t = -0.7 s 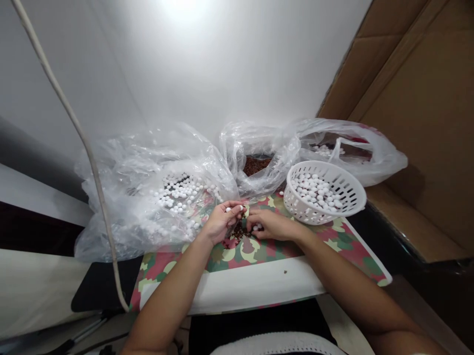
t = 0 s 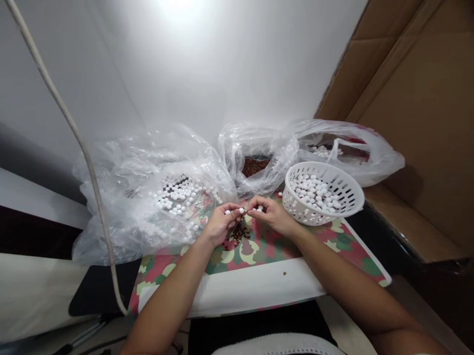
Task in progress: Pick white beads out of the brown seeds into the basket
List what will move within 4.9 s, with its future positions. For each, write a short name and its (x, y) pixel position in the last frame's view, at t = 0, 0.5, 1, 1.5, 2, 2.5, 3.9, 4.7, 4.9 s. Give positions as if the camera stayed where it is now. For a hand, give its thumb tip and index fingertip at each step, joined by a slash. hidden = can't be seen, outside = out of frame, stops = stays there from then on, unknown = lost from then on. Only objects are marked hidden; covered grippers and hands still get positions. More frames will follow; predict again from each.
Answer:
small bunch of white beads with brown inserts: (259, 208) (257, 210) (278, 197) hidden hidden hidden hidden hidden hidden
left hand: (243, 210)/(241, 210) (245, 211)/(242, 211) (235, 201)/(234, 209) (233, 209)/(234, 203) (242, 210)/(240, 210) (244, 210)/(241, 210) (240, 204)/(243, 207) (236, 203)/(238, 204) (241, 206)/(241, 204)
right hand: (249, 212)/(249, 212) (246, 213)/(248, 212) (271, 194)/(265, 187) (254, 231)/(252, 234) (249, 215)/(250, 214) (249, 215)/(249, 215) (250, 216)/(246, 211) (252, 221)/(253, 218) (255, 217)/(252, 217)

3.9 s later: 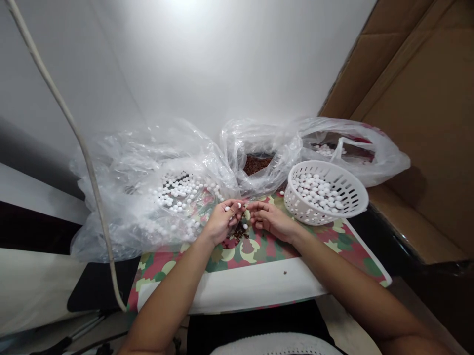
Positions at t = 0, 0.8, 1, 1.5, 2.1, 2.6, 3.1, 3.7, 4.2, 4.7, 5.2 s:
handful of white beads: (230, 209) (230, 215) (235, 208) (238, 212) (239, 211) (240, 211) (231, 217) (235, 213) stops
left hand: (242, 202)/(244, 205) (238, 201)/(239, 202) (242, 205)/(242, 202) (249, 211)/(242, 211) (248, 210)/(241, 213) (250, 208)/(242, 209) (241, 206)/(240, 202) (252, 212)/(246, 211) (253, 212)/(241, 214) (251, 213)/(240, 216) (246, 207)/(238, 208)
right hand: (251, 215)/(247, 209) (253, 220)/(254, 217) (256, 216)/(253, 215) (254, 205)/(254, 206) (252, 212)/(248, 209) (247, 217)/(247, 205) (249, 221)/(246, 221) (252, 210)/(251, 209) (253, 212)/(251, 213) (251, 216)/(247, 215) (248, 212)/(249, 208)

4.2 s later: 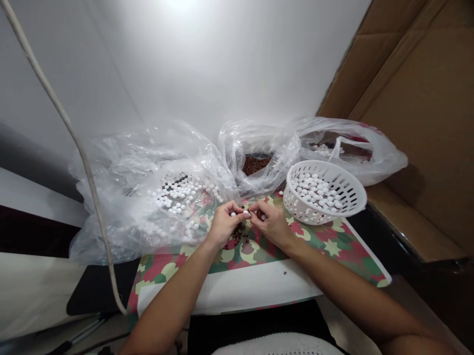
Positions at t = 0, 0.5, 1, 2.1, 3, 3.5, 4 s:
small bunch of white beads with brown inserts: (263, 217) (262, 219) (258, 213) (263, 210) (257, 207) (332, 127) (263, 211)
left hand: (252, 213)/(241, 215) (251, 214)/(240, 216) (245, 208)/(237, 209) (251, 213)/(243, 210) (248, 209)/(241, 208) (243, 210)/(244, 203) (249, 214)/(241, 206)
right hand: (252, 213)/(250, 213) (251, 216)/(246, 216) (247, 213)/(248, 208) (251, 209)/(249, 207) (249, 207)/(247, 208) (324, 124)/(323, 126) (253, 210)/(250, 207)

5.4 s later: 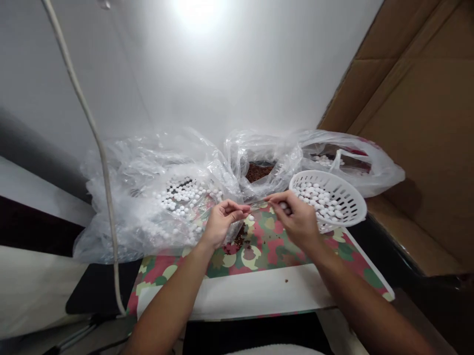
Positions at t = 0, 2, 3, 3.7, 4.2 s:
handful of white beads: hidden (176, 186) (198, 192) (233, 215) (240, 216)
small bunch of white beads with brown inserts: (284, 206) (290, 212) (333, 185) hidden hidden
left hand: (247, 210)/(242, 210) (175, 179)/(176, 180) (199, 188)/(201, 179) (239, 206)/(245, 201) (249, 207)/(250, 205)
right hand: (270, 205)/(268, 203) (287, 215)/(279, 201) (317, 184)/(317, 179) (261, 225)/(262, 224) (259, 212)/(255, 212)

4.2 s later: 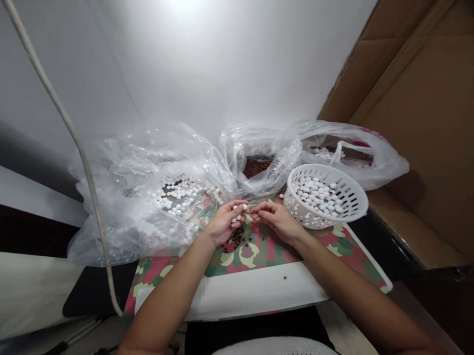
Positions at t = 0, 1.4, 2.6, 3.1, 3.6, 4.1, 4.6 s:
right hand: (257, 212)/(253, 211) (256, 215)/(255, 214) (255, 216)/(254, 215) (255, 215)/(254, 214) (257, 216)/(256, 215) (253, 216)/(249, 210) (249, 246)/(246, 247)

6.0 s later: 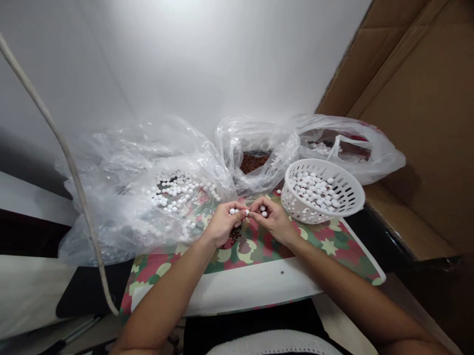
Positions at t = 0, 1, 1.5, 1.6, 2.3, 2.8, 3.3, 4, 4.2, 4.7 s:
small bunch of white beads with brown inserts: (264, 211) (254, 223) (262, 211) (263, 212) (267, 209) (265, 210) (263, 214) (268, 205) stops
left hand: (250, 210)/(246, 211) (239, 201)/(239, 196) (243, 207)/(240, 203) (246, 210)/(242, 207) (247, 211)/(244, 208) (252, 212)/(246, 211) (253, 211)/(245, 212) (244, 200)/(241, 206) (239, 198)/(238, 205) (247, 206)/(245, 212)
right hand: (250, 213)/(253, 212) (242, 226)/(243, 226) (251, 215)/(252, 216) (251, 214)/(253, 214) (253, 211)/(254, 211) (252, 209)/(252, 209) (254, 212)/(251, 210) (255, 204)/(257, 206) stops

